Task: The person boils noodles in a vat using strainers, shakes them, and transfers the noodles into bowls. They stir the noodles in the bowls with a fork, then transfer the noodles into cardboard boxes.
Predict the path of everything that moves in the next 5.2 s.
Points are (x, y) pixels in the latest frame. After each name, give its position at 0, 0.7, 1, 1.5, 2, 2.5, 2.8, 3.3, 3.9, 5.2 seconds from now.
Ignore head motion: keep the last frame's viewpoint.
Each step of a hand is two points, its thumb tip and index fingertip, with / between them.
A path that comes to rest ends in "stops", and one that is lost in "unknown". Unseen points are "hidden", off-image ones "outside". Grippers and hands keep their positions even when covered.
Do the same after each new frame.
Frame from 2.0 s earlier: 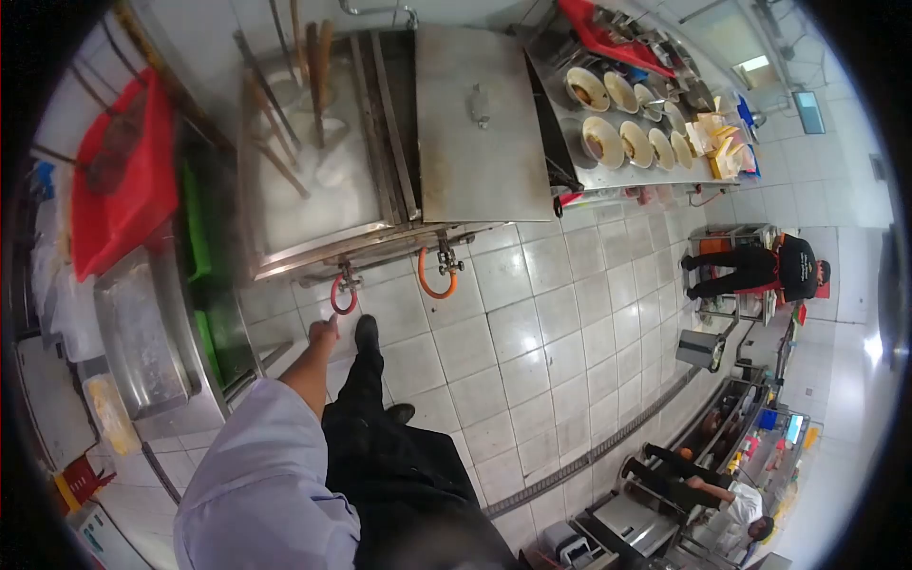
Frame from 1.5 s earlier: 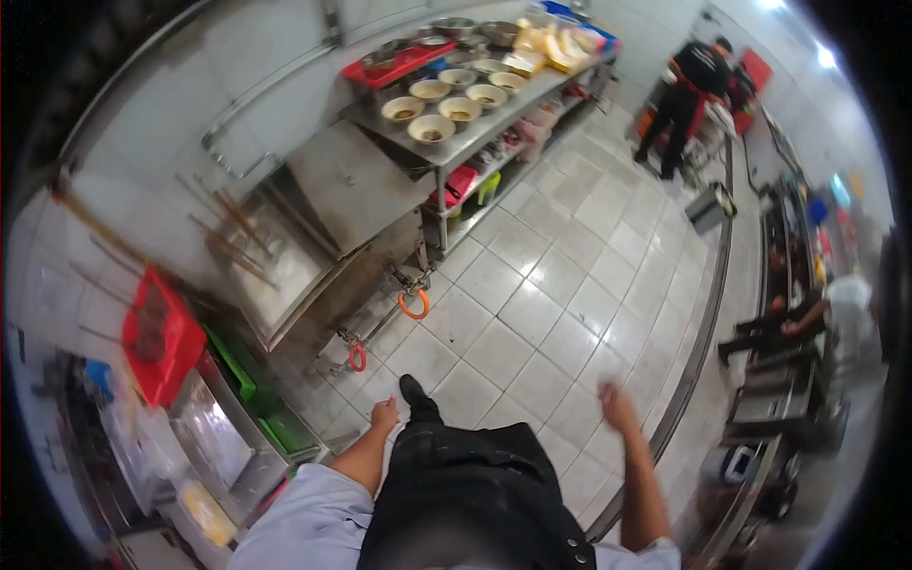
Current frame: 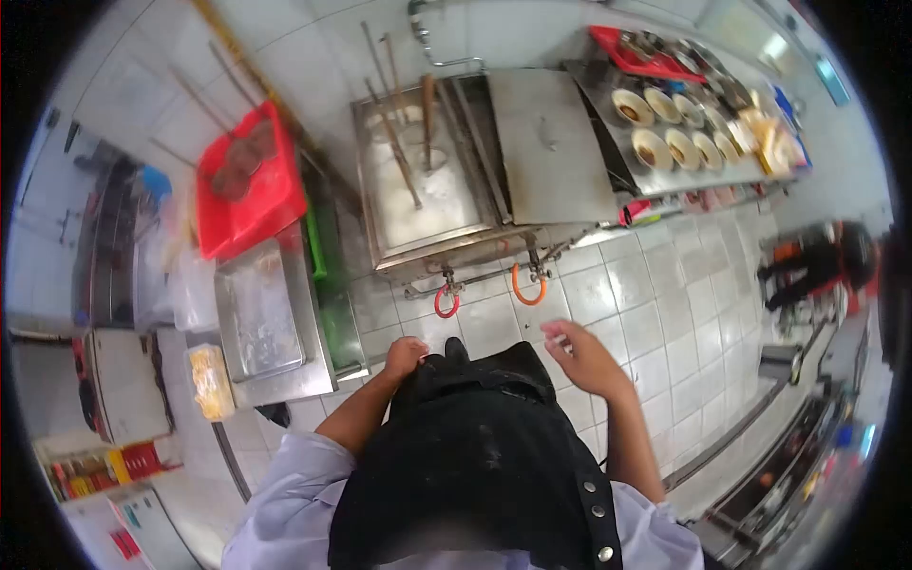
long metal fork: hidden hidden hidden (626, 188) (626, 188) (622, 185) (613, 178) (638, 179) (564, 202) (473, 213)
gas valve knob: (450, 285) (450, 285) (447, 305) (448, 312) (446, 305) (452, 287) (452, 287) (452, 287) (452, 287) hidden
left hand: (423, 344)/(426, 349) (444, 321)/(447, 322) (449, 311)/(450, 312) (446, 314)/(447, 315) (441, 306)/(442, 305) (463, 358)/(459, 353) (473, 368)/(465, 363) (483, 372)/(477, 362) (413, 166)/(351, 138) (415, 183)/(420, 175)
right hand: (550, 346)/(547, 332) (564, 301)/(561, 292) (604, 338)/(602, 332) (609, 342)/(608, 339) (611, 329)/(609, 325) (639, 186)/(638, 186) (621, 176)/(623, 179) (648, 181)/(652, 182) (610, 189)/(601, 188) (493, 206)/(495, 208)

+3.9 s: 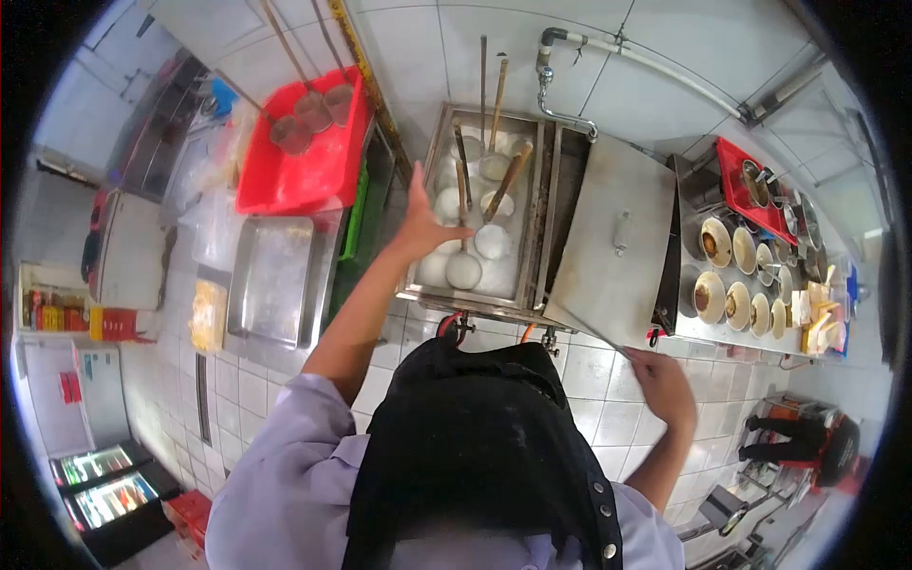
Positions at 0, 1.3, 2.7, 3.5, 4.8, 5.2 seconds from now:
long metal fork: (596, 333) (508, 286) (512, 293) (668, 300) (535, 265) (661, 292)
noodle strainer with light wooden handle: (502, 191) (502, 191) (502, 191) (503, 219) (500, 238) (510, 239)
noodle strainer with light wooden handle: (510, 171) (510, 171) (510, 171) (503, 200) (494, 216) (500, 217)
noodle strainer with dark brown handle: (460, 185) (454, 215) (453, 208) hidden (460, 234) (466, 243)
noodle strainer with black handle: (463, 160) hidden hidden hidden (462, 207) (467, 210)
left hand: (470, 230)/(420, 167) (465, 243)/(475, 237) (475, 230)/(472, 210) (504, 192)/(498, 200) (506, 246)/(488, 253) (496, 239)/(496, 233)
right hand: (639, 360)/(633, 350) (529, 303)/(531, 302) (540, 324)/(543, 321) (681, 351)/(679, 346) (553, 284)/(551, 283) (684, 343)/(680, 337)

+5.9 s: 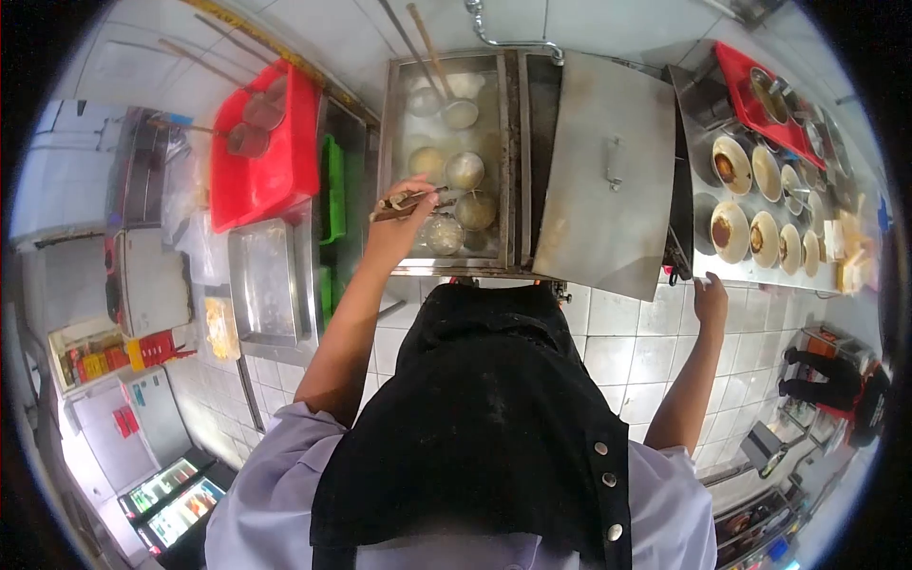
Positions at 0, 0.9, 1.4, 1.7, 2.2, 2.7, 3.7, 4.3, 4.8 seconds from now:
noodle strainer with light wooden handle: (450, 205) (448, 201) (446, 221) (467, 262) (492, 280) (508, 281) (506, 287) (481, 277) (460, 249)
noodle strainer with dark brown handle: hidden (440, 217) (398, 248) (401, 264) (435, 279) (445, 287) (435, 299) (398, 290) (373, 290)
noodle strainer with light wooden handle: (447, 185) (450, 138) stops
noodle strainer with dark brown handle: (430, 228) (394, 194) stops
noodle strainer with black handle: (420, 177) (385, 150) stops
left hand: (435, 198)/(431, 198) (434, 197)/(455, 212) (400, 245)/(403, 257) (385, 270)/(397, 278) (415, 292)/(426, 301) (420, 306)/(428, 320) (410, 334)/(413, 353) (376, 337)/(382, 356) (363, 322)/(370, 340)
right hand: (697, 275)/(704, 270) (436, 178)/(441, 190) (449, 226)/(451, 238) (459, 255)/(456, 264) (485, 278)/(474, 276) (496, 284)/(490, 289) (491, 287)/(487, 292) (491, 295)/(476, 279) (472, 275)/(465, 252)

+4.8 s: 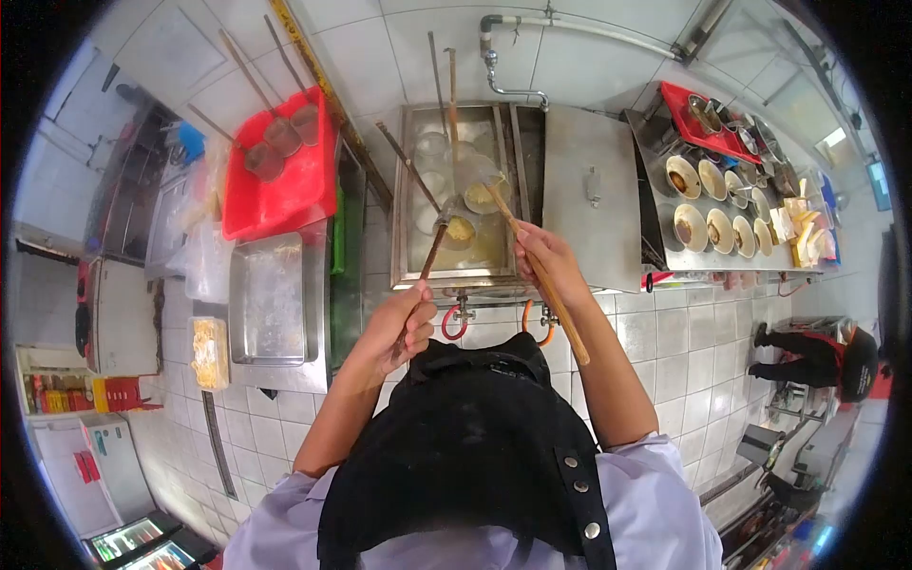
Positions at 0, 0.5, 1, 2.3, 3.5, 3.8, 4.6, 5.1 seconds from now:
noodle strainer with light wooden handle: (507, 217) (504, 227) (509, 210) (701, 248) (734, 148) (342, 96) (267, 153) (267, 153)
noodle strainer with dark brown handle: (435, 249) (428, 249) (435, 248) (419, 248) (469, 276) (475, 276) (501, 252) (624, 238)
left hand: (422, 282)/(427, 300) (407, 282)/(414, 300) (400, 280)/(403, 297) (440, 276)/(450, 290) (453, 298)/(458, 314) (430, 312)/(435, 325) (463, 291)/(467, 308) (579, 289)/(571, 321)
right hand: (521, 233)/(507, 225) (510, 236)/(495, 232) (516, 240)/(503, 230) (684, 281)/(674, 285) (744, 245)/(739, 250) (380, 81)/(395, 74) (459, 269)/(465, 276) (633, 252)/(631, 236)

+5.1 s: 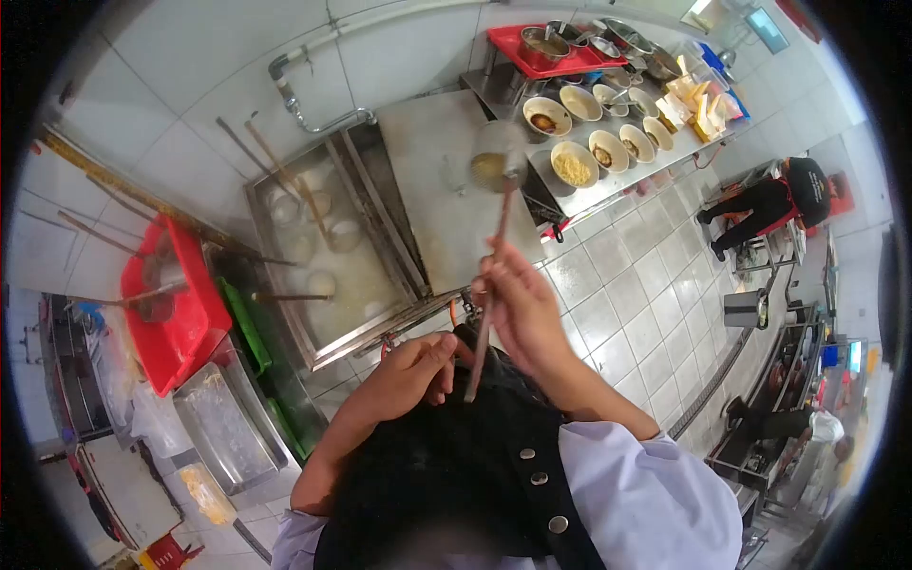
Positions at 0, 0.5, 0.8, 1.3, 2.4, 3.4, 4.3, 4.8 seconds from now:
noodle strainer with dark brown handle: (504, 214) (623, 173) (622, 166) (655, 143) (189, 314) stops
noodle strainer with light wooden handle: (319, 218) (319, 218) (319, 218) (319, 218) (319, 218) (327, 256) stops
noodle strainer with dark brown handle: (296, 296) (296, 296) (296, 296) (296, 296) (296, 296) (300, 335) (293, 325) (275, 319)
left hand: (449, 337)/(463, 362) (402, 411)/(398, 420) (408, 465)/(406, 472) (417, 465)/(413, 467) (348, 447)/(351, 446) (301, 352)/(320, 352) (298, 344)/(308, 343) (276, 342)/(286, 343)
right hand: (494, 268)/(488, 244) (619, 199)/(609, 205) (619, 188)/(611, 195) (659, 187)/(653, 185) (150, 259)/(157, 239) (389, 321)/(381, 323) (382, 297)/(370, 300) (356, 297)/(349, 300)

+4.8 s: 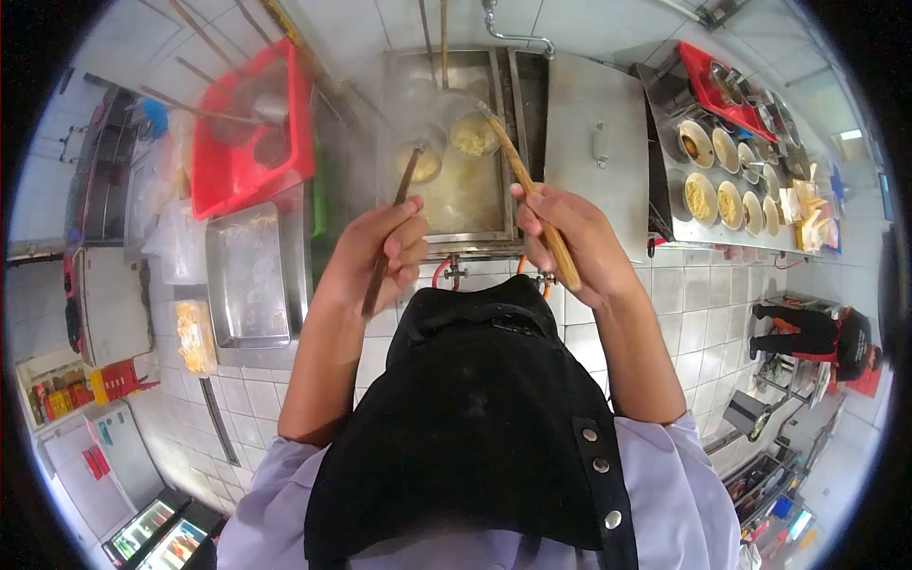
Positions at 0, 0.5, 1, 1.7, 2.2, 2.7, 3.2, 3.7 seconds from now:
noodle strainer with light wooden handle: (506, 147) (506, 196) (601, 185) (757, 236) (773, 223) (526, 83) (200, 128) (230, 93)
noodle strainer with dark brown handle: (408, 178) (416, 178) (428, 172) (494, 186) (485, 188) (440, 240) (403, 251) (471, 200)
left hand: (410, 201)/(423, 207) (410, 206)/(417, 218) (426, 204)/(433, 216) (506, 211)/(520, 215) (503, 219)/(513, 224) (452, 269)/(463, 279) (410, 284)/(426, 290) (465, 288)/(465, 307)
right hand: (538, 200)/(518, 198) (516, 226)/(498, 225) (666, 269)/(630, 256) (733, 264)/(721, 272) (754, 251)/(744, 254) (633, 187)/(646, 204) (174, 122)/(175, 105) (462, 230)/(449, 247)

